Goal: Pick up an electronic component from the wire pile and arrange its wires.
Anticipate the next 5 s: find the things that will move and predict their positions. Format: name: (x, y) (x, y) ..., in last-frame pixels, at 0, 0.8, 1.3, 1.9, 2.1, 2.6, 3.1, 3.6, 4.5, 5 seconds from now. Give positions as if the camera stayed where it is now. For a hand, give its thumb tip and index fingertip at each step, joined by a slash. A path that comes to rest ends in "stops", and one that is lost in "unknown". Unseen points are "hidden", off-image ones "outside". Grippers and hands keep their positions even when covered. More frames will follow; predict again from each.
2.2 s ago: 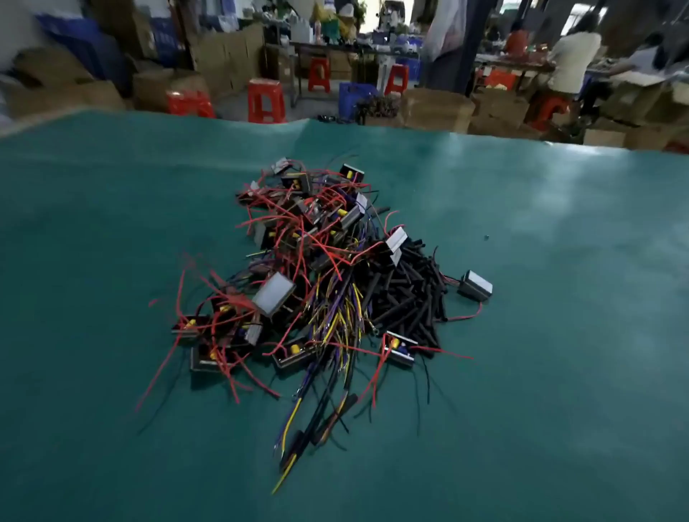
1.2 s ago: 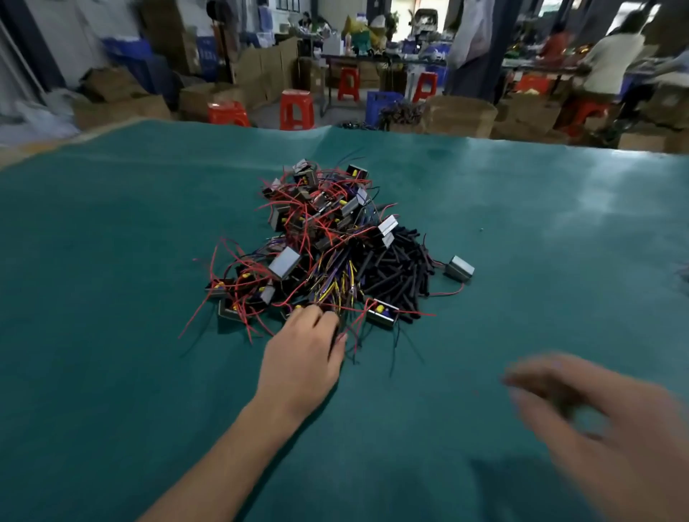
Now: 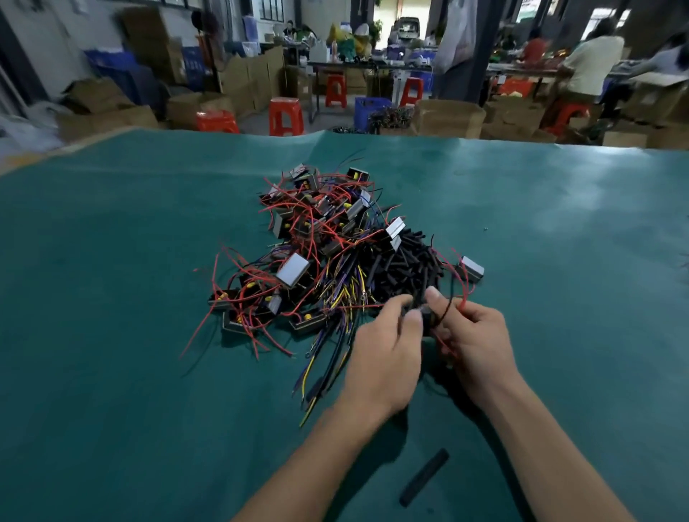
black electronic module with red and black wires: (426, 319) (444, 354) (452, 358) (452, 355) (452, 355) (452, 355) (522, 320) (543, 312) stops
pair of electronic modules with red wires: (293, 270) (293, 270) (274, 252) (250, 227) (242, 184) (242, 253) (260, 260) (272, 161) (477, 377) (455, 398)
left hand: (417, 313)/(427, 307) (432, 348)/(453, 337) (328, 274)/(330, 262) (259, 203)/(270, 225) (242, 167)/(261, 183) (266, 245)/(266, 260) (297, 232)/(292, 244) (249, 107)/(267, 118) (456, 317)/(462, 313) (443, 334)/(447, 336)
right hand: (429, 292)/(434, 319) (461, 312)/(463, 314) (460, 305)/(466, 319) (459, 307)/(465, 320) (459, 309)/(465, 320) (462, 307)/(468, 321) (555, 282)/(558, 289) (543, 233)/(541, 224) (487, 328)/(475, 346) (479, 357)/(467, 363)

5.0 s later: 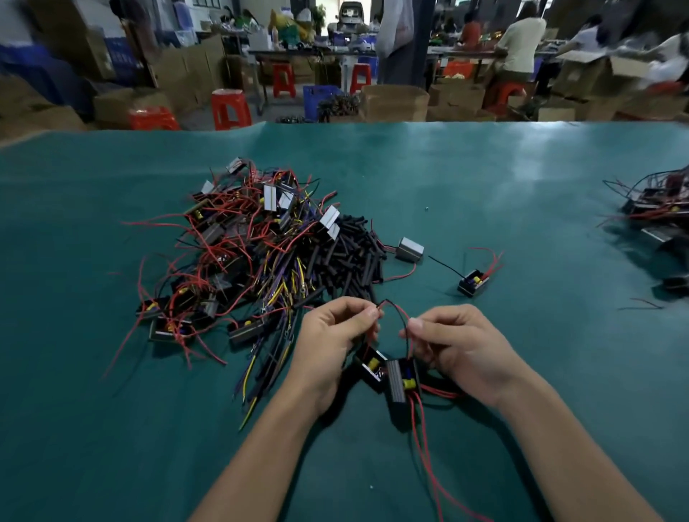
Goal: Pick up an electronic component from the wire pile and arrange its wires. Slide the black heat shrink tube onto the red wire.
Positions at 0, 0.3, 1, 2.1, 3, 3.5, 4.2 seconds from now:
pair of electronic modules with red wires: (392, 375) (398, 378) (405, 375) (407, 384) (405, 375) (397, 374) (383, 373)
black heat shrink tube: hidden hidden hidden hidden hidden (430, 267) (435, 293)
black heat shrink tube: hidden hidden hidden hidden hidden (463, 286) (423, 314)
left hand: (379, 314)/(381, 316) (373, 311)/(374, 318) (394, 313)/(388, 326) (398, 347)/(404, 336) (391, 349)/(400, 330) (397, 330)/(397, 329) (385, 320)/(391, 314)
right hand: (407, 332)/(403, 340) (402, 328)/(412, 332) (405, 308)/(405, 308) (413, 282)/(417, 286) (369, 298)/(374, 294) (428, 288)/(431, 272) (422, 303)/(421, 300)

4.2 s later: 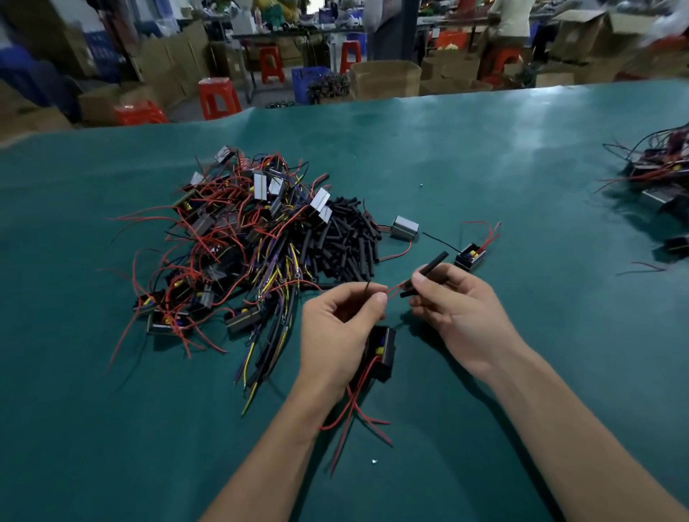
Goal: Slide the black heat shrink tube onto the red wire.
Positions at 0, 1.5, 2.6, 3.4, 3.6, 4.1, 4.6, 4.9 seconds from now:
pair of electronic modules with red wires: (381, 351) (379, 359) (388, 357) (391, 360) (391, 362) (391, 363) (388, 370) (390, 369)
black heat shrink tube: (428, 268) (424, 275) (422, 276) (402, 302) (401, 304) (399, 302) (402, 307) (405, 303)
black heat shrink tube: (418, 290) (423, 292) (436, 289) (418, 312) (417, 315) (455, 288) (447, 293) (444, 290)
left hand: (380, 298)/(386, 292) (387, 307)/(390, 299) (393, 315)/(393, 314) (391, 331)/(379, 314) (389, 331)/(397, 306) (397, 310)/(403, 299) (401, 315)/(403, 319) (400, 314)/(405, 300)
right hand: (415, 278)/(415, 276) (406, 290)/(403, 289) (402, 297)/(406, 300) (389, 323)/(398, 328) (387, 328)/(395, 331) (420, 289)/(419, 283) (416, 292)/(418, 300) (422, 287)/(424, 298)

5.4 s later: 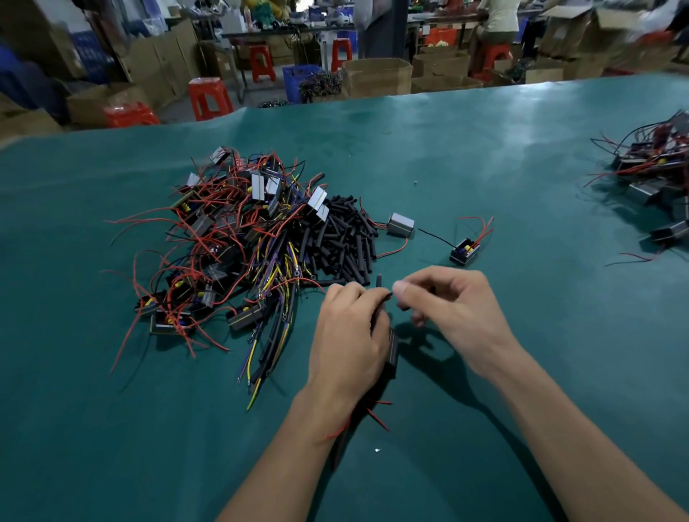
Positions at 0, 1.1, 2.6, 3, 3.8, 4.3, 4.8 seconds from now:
black heat shrink tube: (431, 291) (434, 282) (430, 267) (427, 269) (428, 274) (413, 287) (392, 300)
left hand: (379, 304)/(386, 293) (388, 301)/(391, 302) (382, 297)/(384, 299) (379, 293)/(385, 294) (391, 300)/(395, 301) (378, 312)/(398, 299) (384, 325)/(390, 297)
right hand: (395, 285)/(398, 295) (436, 272)/(430, 272) (424, 264)/(427, 263) (419, 271)/(422, 266) (415, 274)/(417, 266) (392, 294)/(407, 263) (372, 311)/(392, 286)

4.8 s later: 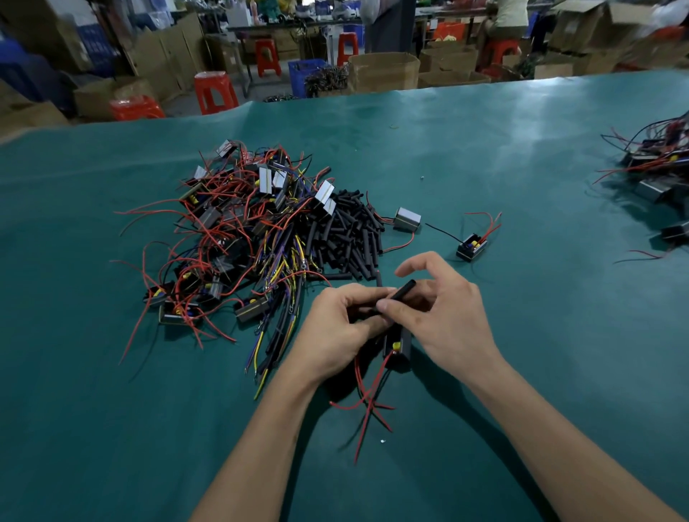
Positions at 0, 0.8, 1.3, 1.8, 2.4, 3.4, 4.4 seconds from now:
pair of electronic modules with red wires: (397, 347) (403, 339) (402, 340) (399, 345) (397, 343) (392, 356) (382, 361)
black heat shrink tube: (379, 281) (385, 275) (394, 279) (406, 289) (401, 291) (396, 300) (397, 300)
black heat shrink tube: (398, 294) (392, 291) (395, 297) (394, 305) (393, 303) (402, 305) (404, 308)
left hand: (389, 318)/(396, 291) (391, 309)/(396, 288) (399, 310)/(402, 296) (404, 311)/(406, 301) (399, 302)/(410, 290) (404, 305)/(410, 299) (403, 307)/(403, 321)
right hand: (378, 304)/(399, 279) (386, 299)/(392, 301) (411, 279)/(410, 280) (422, 276)/(417, 268) (416, 284)/(415, 280) (410, 295)/(408, 290) (419, 289)/(414, 291)

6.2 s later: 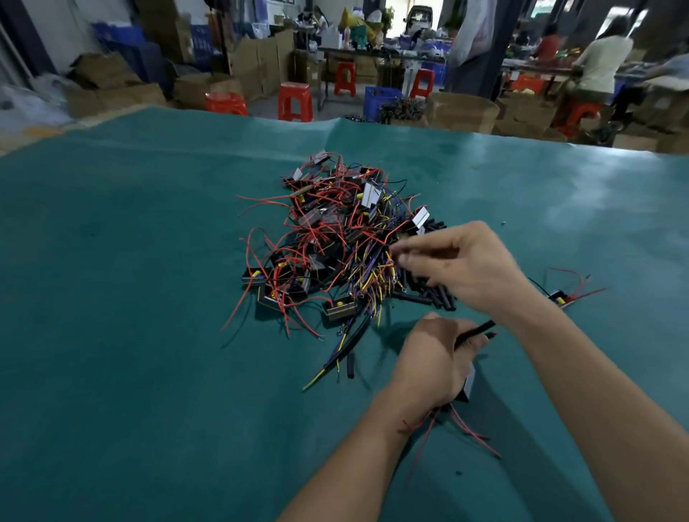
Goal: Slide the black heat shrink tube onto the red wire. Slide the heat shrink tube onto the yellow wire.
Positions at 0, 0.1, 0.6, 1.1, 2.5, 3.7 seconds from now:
black heat shrink tube: (486, 337) (485, 336) (478, 332) stops
yellow and purple wires in black sleeve: (390, 258) (453, 207) (545, 344) (540, 380) (514, 334) (510, 338)
left hand: (476, 331)/(469, 344) (483, 332)/(478, 348) (478, 330)/(489, 326) (478, 332)/(493, 314) (481, 330)/(499, 324) (480, 332)/(491, 323)
right hand: (397, 259)/(391, 248) (436, 217)/(430, 213) (537, 318)/(532, 287) (516, 319)/(514, 313) (515, 367)/(513, 343) (518, 341)/(514, 342)

